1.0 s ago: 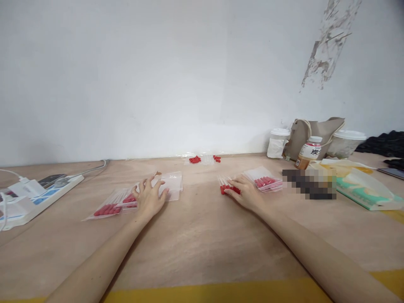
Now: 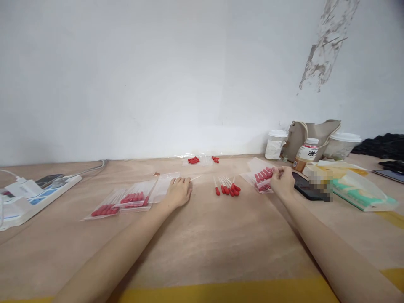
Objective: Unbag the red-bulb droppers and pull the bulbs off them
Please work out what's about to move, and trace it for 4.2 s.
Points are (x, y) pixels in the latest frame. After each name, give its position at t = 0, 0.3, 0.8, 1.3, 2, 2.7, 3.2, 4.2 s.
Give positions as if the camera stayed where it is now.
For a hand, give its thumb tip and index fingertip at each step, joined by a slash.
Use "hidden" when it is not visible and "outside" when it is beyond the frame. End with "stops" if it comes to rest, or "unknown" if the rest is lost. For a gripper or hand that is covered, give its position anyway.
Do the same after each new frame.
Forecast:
clear zip bag: (260, 174) (230, 188) (209, 222) (208, 223) (208, 221) (206, 217) (206, 219) (201, 222)
red-bulb dropper: (194, 178) (199, 179) (207, 182) hidden hidden hidden hidden hidden
left hand: (190, 189)/(191, 182) (197, 183)/(197, 177) (212, 186)/(212, 185) (196, 213)/(200, 208) (198, 217)/(203, 210) (201, 234)/(207, 211) (206, 215)/(213, 207) (218, 212)/(215, 214)
right hand: (273, 169)/(275, 171) (246, 177)/(248, 181) (220, 208)/(222, 200) (232, 187)/(236, 184) (230, 187)/(230, 188) (224, 217)/(227, 219) (219, 216)/(224, 224) (217, 219)/(225, 226)

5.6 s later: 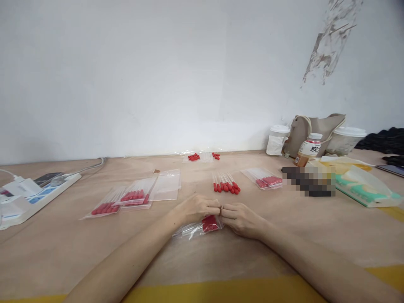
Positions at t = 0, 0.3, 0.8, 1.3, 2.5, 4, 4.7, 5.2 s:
clear zip bag: (201, 226) (200, 224) (201, 219) (200, 218) (204, 219) stops
bunch of red-bulb droppers: hidden hidden (210, 224) (211, 222) (226, 216) (210, 186) stops
right hand: (223, 219)/(224, 226) (226, 221)/(223, 222) (218, 225)/(214, 214) (216, 231)/(215, 222) (228, 222)/(225, 215) (208, 190)/(205, 187) (222, 188)/(224, 190) (213, 217)/(211, 210)

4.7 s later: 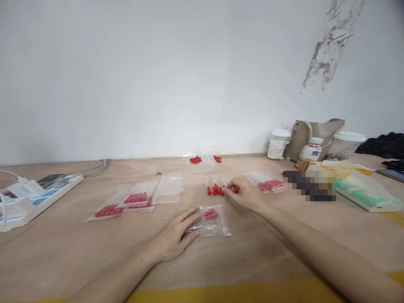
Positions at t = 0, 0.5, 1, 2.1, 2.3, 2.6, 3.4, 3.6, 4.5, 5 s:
clear zip bag: (209, 221) (211, 222) (209, 224) (193, 231) (191, 230) (190, 234) (169, 189) stops
clear zip bag: (266, 182) (266, 182) (266, 182) (266, 182) (266, 182) (266, 182) (266, 182) (266, 182) (236, 198) (209, 221)
pair of red-bulb droppers: (211, 214) (211, 214) (216, 221) (249, 187) (244, 171) (225, 179) (227, 189) (227, 189) hidden hidden
left hand: (197, 232)/(204, 212) (198, 230)/(203, 212) (198, 231)/(203, 213) (183, 212)/(182, 212) (186, 216)/(183, 206) (187, 220)/(182, 216) (166, 186)/(161, 180) (179, 198)/(177, 185) (180, 194)/(183, 190) (200, 213)/(202, 202)
right hand: (225, 191)/(227, 193) (216, 219)/(214, 212) (220, 229)/(223, 219) (253, 182)/(248, 180) (247, 169)/(244, 166) (225, 179)/(221, 178) (243, 178)/(241, 179) (262, 191)/(262, 179) (246, 172)/(245, 179) (219, 213)/(216, 204)

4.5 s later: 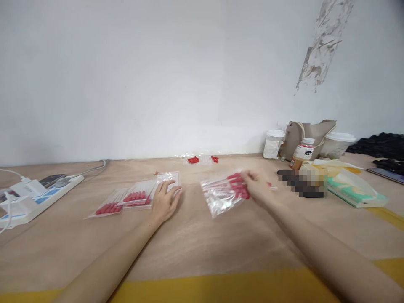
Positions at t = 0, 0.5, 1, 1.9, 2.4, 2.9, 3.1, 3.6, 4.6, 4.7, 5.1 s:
clear zip bag: (225, 193) (201, 213) (200, 219) (198, 221) (197, 222) (199, 220) (200, 220) (200, 220) (202, 218) (202, 217) (205, 217)
left hand: (178, 192)/(181, 189) (197, 210)/(199, 200) (206, 206)/(211, 205) (210, 207)/(209, 211) (212, 209)/(211, 212) (210, 206)/(212, 209) (211, 208)/(212, 210) (213, 209)/(218, 209) (209, 206)/(211, 211) (209, 206)/(211, 210) (212, 209)/(216, 209)
right hand: (240, 171)/(240, 178) (215, 210)/(212, 202) (210, 210)/(215, 199) (216, 213)/(215, 199) (216, 214)/(216, 199) (213, 211)/(215, 201) (214, 213)/(213, 203) (213, 213)/(211, 204) (220, 214)/(215, 214) (220, 216)/(215, 216) (220, 211)/(218, 216)

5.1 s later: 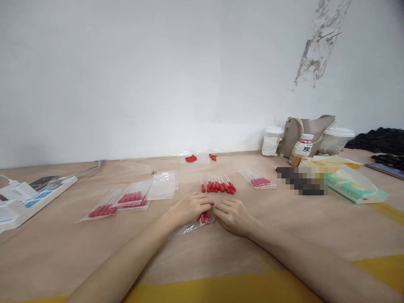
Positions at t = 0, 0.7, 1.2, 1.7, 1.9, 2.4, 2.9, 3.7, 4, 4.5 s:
clear zip bag: (199, 221) (198, 222) (202, 218) (200, 213) (199, 215) (200, 213) (197, 211) (196, 216) stops
bunch of red-bulb droppers: hidden hidden (206, 212) (206, 212) (205, 211) (208, 207) (215, 201) (223, 166) (197, 180) (198, 188)
left hand: (210, 208)/(213, 209) (210, 207)/(209, 211) (188, 232)/(196, 206) (190, 216)/(196, 203) (191, 215)/(195, 204) (192, 214)/(198, 208) (187, 213)/(193, 206) (185, 231)/(194, 208) stops
right hand: (217, 211)/(216, 216) (220, 221)/(219, 222) (215, 216)/(215, 211) (210, 221)/(209, 206) (209, 226)/(208, 210) (209, 212)/(211, 209) (218, 205)/(221, 200) (226, 166)/(225, 163) (197, 184)/(193, 184) (202, 186)/(201, 187)

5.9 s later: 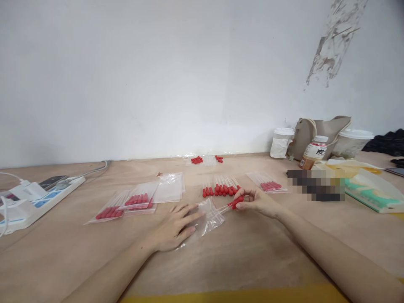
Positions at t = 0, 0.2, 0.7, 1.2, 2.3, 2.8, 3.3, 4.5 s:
clear zip bag: (203, 221) (201, 223) (193, 220) (167, 186) (167, 190) stops
clear zip bag of droppers: (267, 183) (267, 183) (267, 183) (267, 183) (267, 182) (267, 181) (231, 193) (206, 229)
pair of red-bulb droppers: (235, 202) (245, 195) (215, 182) hidden hidden hidden hidden hidden
left hand: (194, 229)/(204, 214) (192, 224)/(198, 216) (184, 210)/(181, 212) (154, 187)/(153, 174) (214, 184)/(211, 189) (200, 211)/(199, 207) (192, 212)/(196, 199) (195, 208)/(201, 205)
right hand: (239, 207)/(237, 201) (249, 191)/(247, 190) (212, 181)/(208, 182) (205, 190)/(205, 188) (277, 180)/(280, 182) (273, 181)/(277, 188) (244, 180)/(245, 184) (218, 222)/(226, 207)

